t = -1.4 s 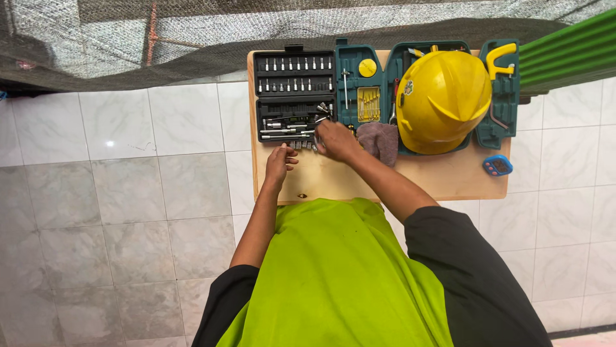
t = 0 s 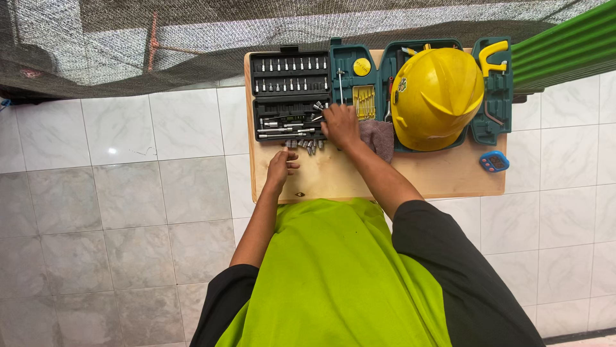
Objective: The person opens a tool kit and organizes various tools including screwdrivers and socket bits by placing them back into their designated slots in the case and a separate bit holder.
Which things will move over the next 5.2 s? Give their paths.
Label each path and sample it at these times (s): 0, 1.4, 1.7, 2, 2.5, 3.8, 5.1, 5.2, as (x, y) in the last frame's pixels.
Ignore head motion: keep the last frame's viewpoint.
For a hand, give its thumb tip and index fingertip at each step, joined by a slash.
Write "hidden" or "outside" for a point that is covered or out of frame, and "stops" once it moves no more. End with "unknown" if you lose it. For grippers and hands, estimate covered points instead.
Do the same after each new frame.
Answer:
small chrome sockets: (320, 108) (314, 144) (316, 143) (318, 143) (325, 141) (325, 141) hidden hidden
left hand: (284, 149)/(294, 154) (285, 147)/(293, 153) (284, 147)/(293, 153) (283, 148)/(292, 154) (313, 147)/(319, 152) (277, 156)/(282, 157) (289, 155)/(293, 157) (288, 155)/(292, 156)
right hand: (322, 125)/(326, 117) (322, 157)/(315, 155) (323, 154)/(321, 152) (322, 154)/(324, 151) (344, 153)/(348, 145) (334, 101)/(331, 102) (313, 156)/(312, 154) (314, 155)/(311, 154)

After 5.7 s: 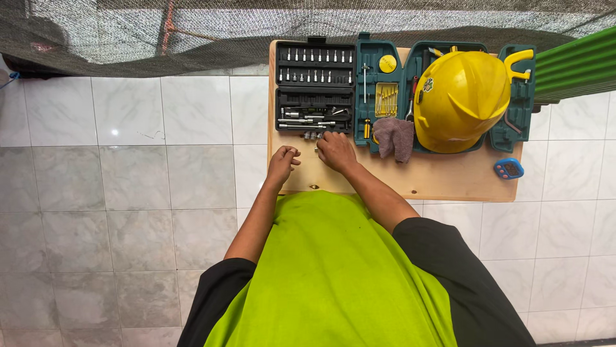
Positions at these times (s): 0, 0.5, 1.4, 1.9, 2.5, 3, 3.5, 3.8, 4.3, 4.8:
steel extension bar: (295, 121) (295, 121) (295, 121) (295, 121) (295, 121) (296, 122) (311, 156) (307, 151) (313, 150) (313, 150)
left hand: (293, 150)/(296, 152) (287, 153)/(291, 154) (288, 153)/(292, 155) (287, 153)/(291, 155) (282, 158)/(286, 159) (284, 157)/(288, 159) (289, 151)/(292, 153) (290, 148)/(292, 150) (285, 141)/(287, 144) (286, 133)/(287, 130)
right hand: (320, 150)/(321, 148) (303, 116)/(302, 115) (310, 145)/(310, 140) (305, 137)/(310, 137) (305, 121)/(305, 117) (309, 122)/(309, 122) (322, 155)/(321, 155) (316, 148)/(315, 145) (320, 149)/(323, 144) (325, 127)/(322, 126)

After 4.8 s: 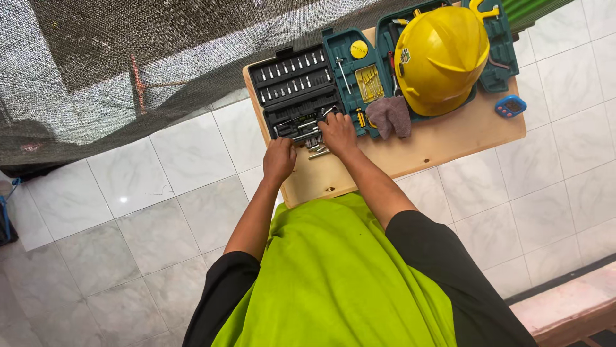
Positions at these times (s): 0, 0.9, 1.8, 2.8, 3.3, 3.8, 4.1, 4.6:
long steel T-handle bar: (303, 137) (313, 133) (319, 147) (315, 161) stops
left hand: (292, 147)/(291, 145) (299, 146)/(300, 139) (305, 157)/(305, 153) (305, 163)/(306, 160) (301, 159)/(302, 156) (301, 156)/(299, 152) (298, 157)/(296, 153) (298, 159)/(295, 148)
right hand: (326, 128)/(323, 128) (330, 133)/(333, 130) (333, 144)/(338, 140) (336, 155)/(338, 154) (335, 150)/(338, 145) (333, 117)/(330, 116) stops

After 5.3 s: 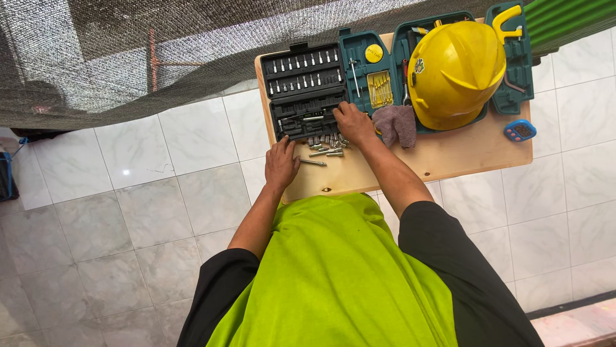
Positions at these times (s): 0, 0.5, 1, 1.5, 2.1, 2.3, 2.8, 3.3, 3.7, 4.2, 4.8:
black-handled ratchet wrench: (315, 119) (326, 118) (329, 139) (345, 151) (343, 145) (341, 143) (349, 144) stops
small steel socket adapter: hidden hidden (333, 111) (333, 111) (333, 111) (333, 111) (329, 112) (327, 110) (323, 130) (325, 139) (310, 145)
left hand: (297, 159)/(293, 142) (295, 159)/(291, 145) (294, 158)/(291, 148) (300, 159)/(299, 151) (298, 158)/(297, 150) (293, 153)/(291, 144) (292, 144)/(290, 137) (293, 151)/(292, 142) (296, 150)/(295, 143) (297, 152)/(296, 145) (308, 150)/(307, 147)
right hand: (340, 119)/(335, 111) (336, 129)/(329, 126) (342, 146)/(340, 139) (357, 161)/(358, 152) (354, 155)/(358, 147) (348, 149)/(352, 141) (335, 114)/(333, 114) (336, 114)/(333, 114) (324, 132)/(327, 129) (328, 141)/(328, 138) (315, 149)/(315, 148)

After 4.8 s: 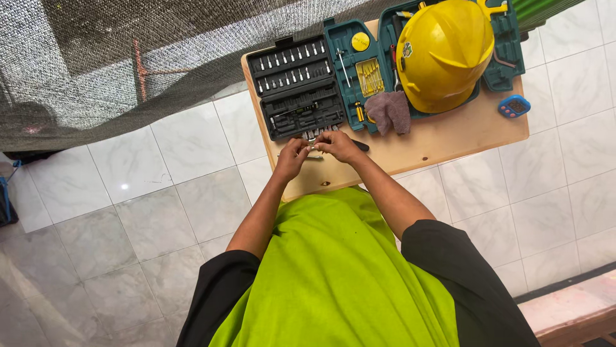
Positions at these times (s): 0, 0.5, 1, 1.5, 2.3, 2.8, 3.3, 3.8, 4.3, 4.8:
black and green screwdriver handle: (295, 110) (295, 110) (295, 110) (295, 110) (295, 110) (295, 110) (295, 110) (298, 108) (315, 124) (316, 144)
small steel socket adapter: (312, 144) (313, 143) (313, 142) (314, 143) (314, 142) (334, 130) hidden hidden hidden hidden
left hand: (310, 149)/(308, 146) (305, 143)/(305, 147) (305, 143)/(306, 145) (308, 143)/(305, 147) (309, 146)/(308, 149) (299, 147)/(299, 146) (293, 152)/(294, 151) (290, 149)/(291, 149) (293, 147)/(294, 147) (295, 146)/(295, 148)
right hand: (317, 147)/(316, 146) (317, 147)/(318, 150) (317, 146)/(319, 150) (318, 145)/(321, 149) (321, 147)/(321, 146) (336, 143)/(341, 138) (314, 120)/(312, 110) (315, 109)/(313, 107) (327, 121)/(325, 118) (335, 138)/(332, 134)

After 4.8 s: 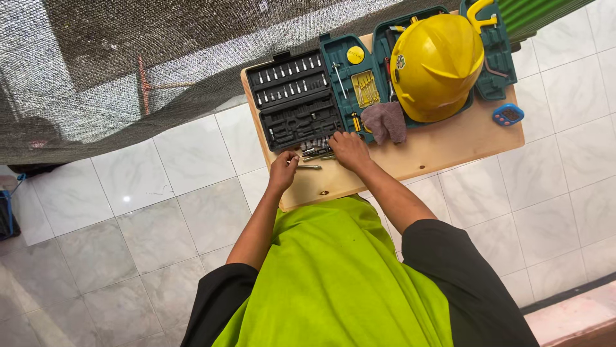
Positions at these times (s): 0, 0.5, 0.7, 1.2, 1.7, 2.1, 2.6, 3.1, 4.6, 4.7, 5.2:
small steel hex keys: (272, 134) (272, 134) (272, 134) (277, 134) (284, 140) (290, 146) (296, 152) stops
left hand: (297, 157)/(297, 158) (295, 156)/(295, 156) (288, 155)/(287, 155) (277, 140)/(276, 131) (276, 134)/(277, 132) (277, 134)/(276, 135) (295, 152)/(293, 152) (297, 159)/(296, 157) (297, 160)/(294, 159) (297, 160)/(294, 159) (300, 164)/(297, 161)
right hand: (337, 148)/(333, 144) (322, 124)/(324, 116) (318, 121)/(320, 112) (318, 123)/(319, 116) (324, 131)/(327, 123) (332, 143)/(333, 137) (331, 152)/(332, 147) (328, 167)/(325, 164) (337, 125)/(339, 120) (337, 126)/(340, 121) (327, 163)/(327, 160)

